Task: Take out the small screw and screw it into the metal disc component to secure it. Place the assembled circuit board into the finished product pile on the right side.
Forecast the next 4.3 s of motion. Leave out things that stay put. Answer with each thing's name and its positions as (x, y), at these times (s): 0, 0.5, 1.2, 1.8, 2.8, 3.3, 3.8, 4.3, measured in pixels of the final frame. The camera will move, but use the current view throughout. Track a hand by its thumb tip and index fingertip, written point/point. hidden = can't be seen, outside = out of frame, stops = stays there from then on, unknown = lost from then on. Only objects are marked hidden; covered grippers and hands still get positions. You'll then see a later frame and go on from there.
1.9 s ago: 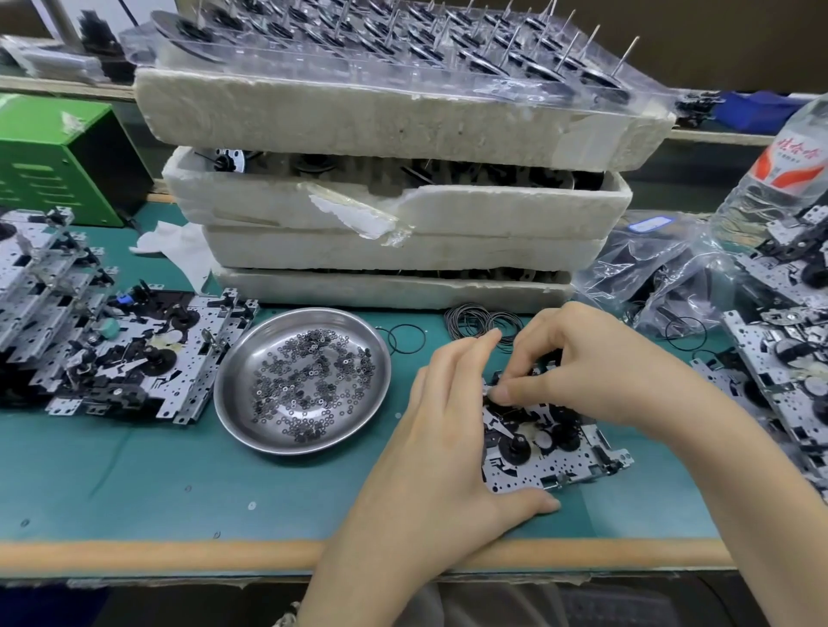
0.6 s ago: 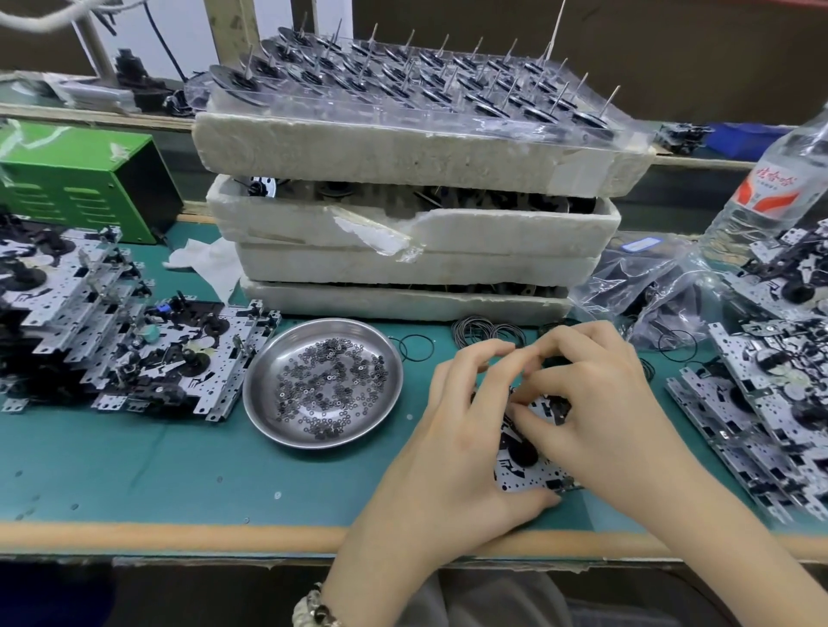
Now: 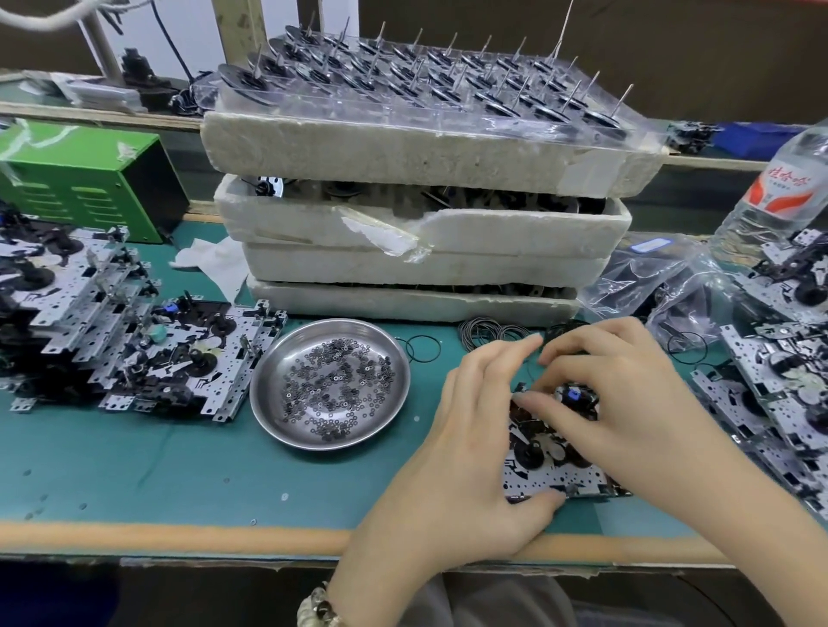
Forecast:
metal cassette mechanism board: (554, 450) (549, 442) (555, 455) outside outside outside hidden hidden
thin black rubber belt: hidden hidden hidden (607, 401) (607, 401) (594, 400) (518, 388) (546, 384)
left hand: (567, 484)/(555, 332) (511, 419)/(518, 326) (489, 392)/(512, 406) (506, 398)/(531, 415) (506, 402)/(534, 416) (500, 405)/(531, 415) (464, 396)/(474, 391) (232, 315)/(202, 341)
right hand: (514, 402)/(528, 401) (554, 518)/(503, 368) (546, 521)/(511, 380) (761, 349)/outside (750, 367)/(815, 303) (608, 416)/(618, 415) (527, 394)/(522, 403) (570, 371)/(553, 380)

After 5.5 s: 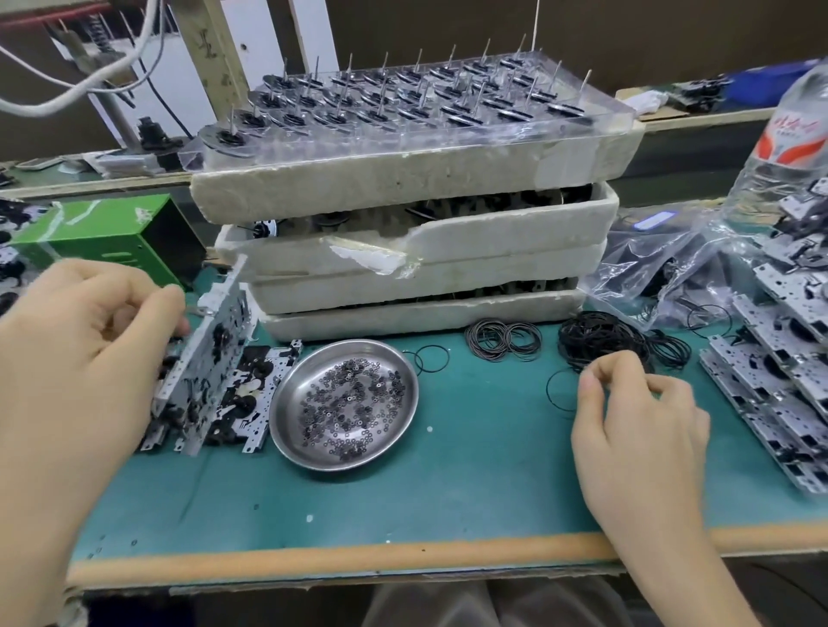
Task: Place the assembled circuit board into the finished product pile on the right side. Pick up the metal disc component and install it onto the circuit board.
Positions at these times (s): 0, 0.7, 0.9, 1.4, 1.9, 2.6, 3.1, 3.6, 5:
metal cassette mechanism board: (207, 356) (505, 400) (496, 408) (518, 430) stops
metal flywheel disc with shaft: hidden hidden hidden hidden hidden (461, 59) (545, 398) (551, 427) (541, 406)
thin black rubber belt: (568, 390) (646, 398) (637, 402) (621, 413) (606, 422) (622, 415) (651, 383) (588, 423) (576, 411)
left hand: (175, 289)/(180, 328) (484, 334)/(481, 381) (453, 340)/(448, 384) (473, 400)/(477, 394) (408, 78)/(397, 106) (434, 21)/(439, 61) (546, 387)/(516, 410) (534, 430)/(525, 433) (515, 388)/(501, 395)
right hand: (589, 380)/(590, 390) (669, 391)/(665, 392) (651, 386)/(643, 398) (606, 404)/(601, 418) (618, 409)/(618, 412) (624, 404)/(627, 413) (708, 403)/(622, 391) (584, 386)/(605, 392) (568, 428)/(607, 416)

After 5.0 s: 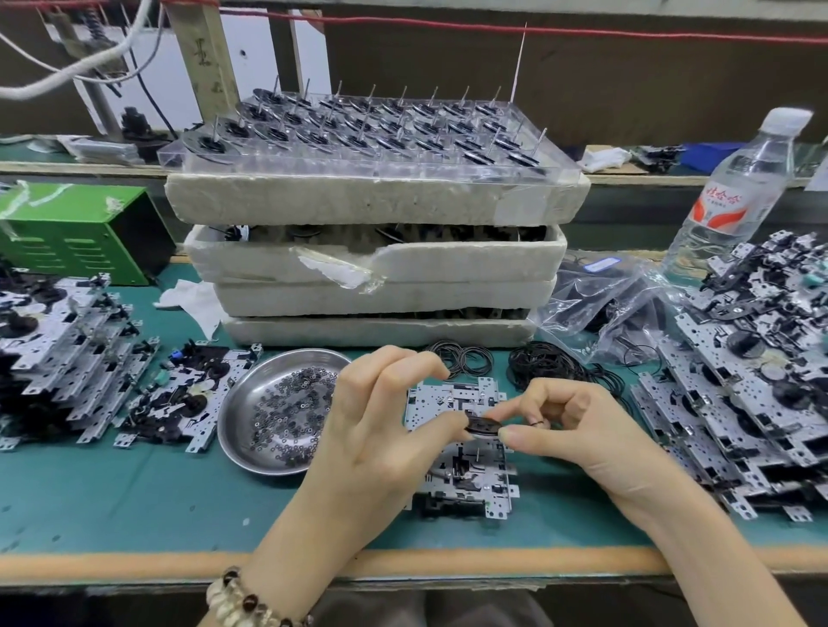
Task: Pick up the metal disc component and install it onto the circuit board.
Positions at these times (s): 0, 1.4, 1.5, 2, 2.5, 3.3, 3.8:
metal cassette mechanism board: (462, 450) (462, 443) (471, 445) (474, 456) (456, 466) (478, 467) (476, 466)
metal flywheel disc with shaft: (480, 424) (483, 404) (476, 406) (478, 412) (479, 419) (476, 428) (476, 424)
thin black rubber belt: (505, 428) (504, 418) (499, 422) hidden hidden (466, 451) (467, 446)
left hand: (459, 406)/(446, 411) (476, 485)/(485, 479) (455, 438)/(470, 446) (461, 423)/(467, 414) (439, 401)/(477, 414) (454, 436)/(492, 406) (426, 414)/(470, 395)
right hand: (500, 445)/(537, 436) (479, 436)/(518, 440) (474, 439)/(511, 443) (475, 451)/(496, 460) (449, 486)/(451, 489) (555, 456)/(571, 494) (538, 455)/(557, 502)

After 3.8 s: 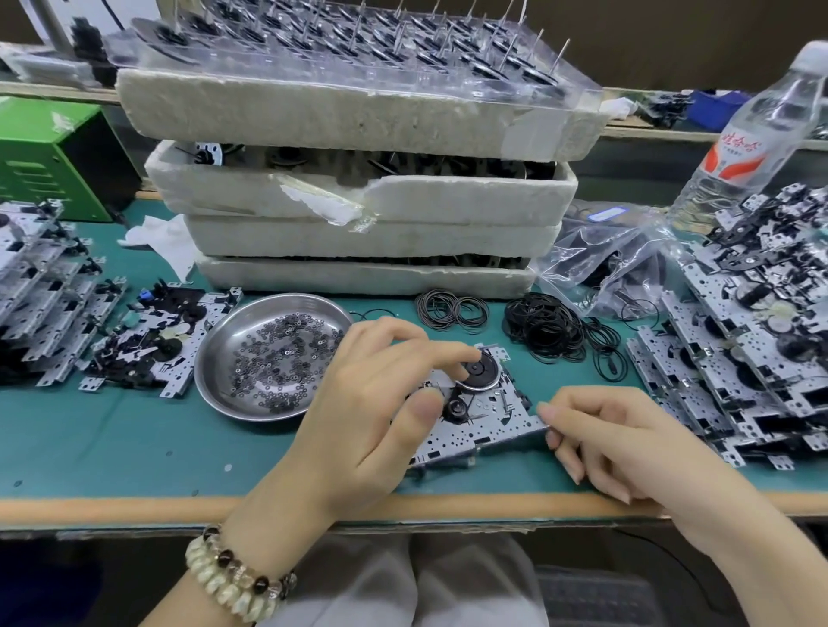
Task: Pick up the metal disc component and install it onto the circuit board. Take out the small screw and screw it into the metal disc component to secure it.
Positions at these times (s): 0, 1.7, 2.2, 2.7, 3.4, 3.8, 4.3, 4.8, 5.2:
metal cassette mechanism board: (472, 414) (435, 402) (435, 402) (435, 402) (435, 406) (439, 403) (450, 407) (432, 407) (434, 409)
right hand: (536, 403)/(553, 450) (335, 353)/(323, 349) unknown

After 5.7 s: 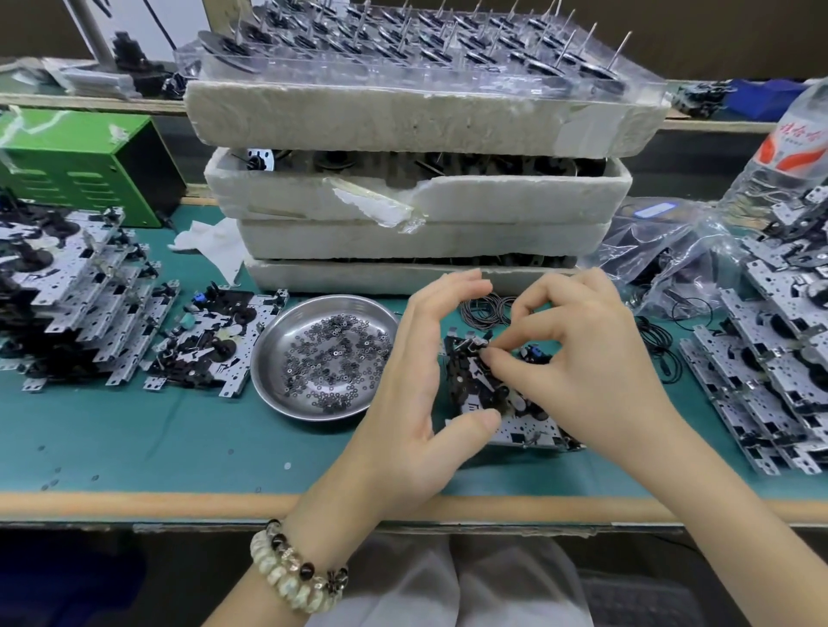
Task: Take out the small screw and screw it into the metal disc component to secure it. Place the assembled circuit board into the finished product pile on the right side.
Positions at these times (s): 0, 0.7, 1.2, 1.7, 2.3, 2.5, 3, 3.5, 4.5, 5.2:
metal cassette mechanism board: (507, 394) (505, 394) (527, 401) (534, 404) (679, 293) outside outside outside outside hidden
left hand: (491, 399)/(484, 288) (486, 394)/(494, 311) (489, 382)/(490, 305) (491, 357)/(487, 295) (472, 379)/(491, 299) (529, 388)/(535, 302) outside outside (404, 369)/(412, 335) (244, 333)/(225, 335)
right hand: (481, 355)/(486, 359) (481, 354)/(485, 360) (515, 358)/(522, 367) (521, 475)/(507, 333) (636, 345)/(700, 212) outside outside outside (612, 340)/(630, 310) (603, 341)/(604, 336)

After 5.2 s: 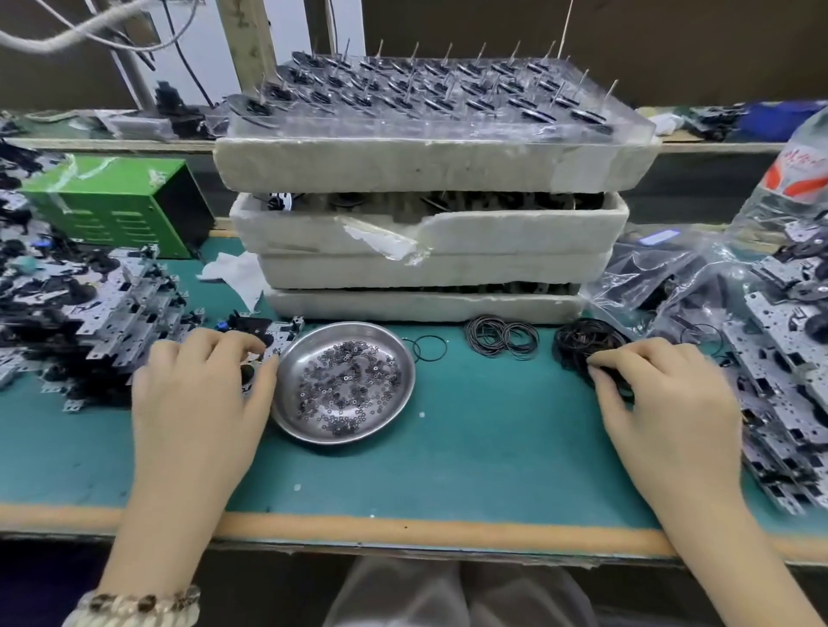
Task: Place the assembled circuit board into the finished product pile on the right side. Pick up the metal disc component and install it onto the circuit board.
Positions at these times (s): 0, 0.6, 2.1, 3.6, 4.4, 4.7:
metal cassette mechanism board: (239, 356) (227, 350) (501, 413) (509, 423) stops
metal flywheel disc with shaft: hidden hidden hidden (555, 112) (530, 362) (534, 392)
thin black rubber belt: hidden hidden (634, 374) (620, 363) (639, 355) (561, 393)
left hand: (261, 358)/(244, 360) (232, 317)/(219, 340) (435, 358)/(472, 367) (515, 87)/(505, 106) (528, 345)/(535, 343) (526, 379)/(527, 381)
right hand: (608, 367)/(608, 362) (594, 370)/(602, 368) (658, 340)/(646, 347) (630, 350)/(635, 358) (687, 341)/(643, 348) (575, 381)/(587, 411)

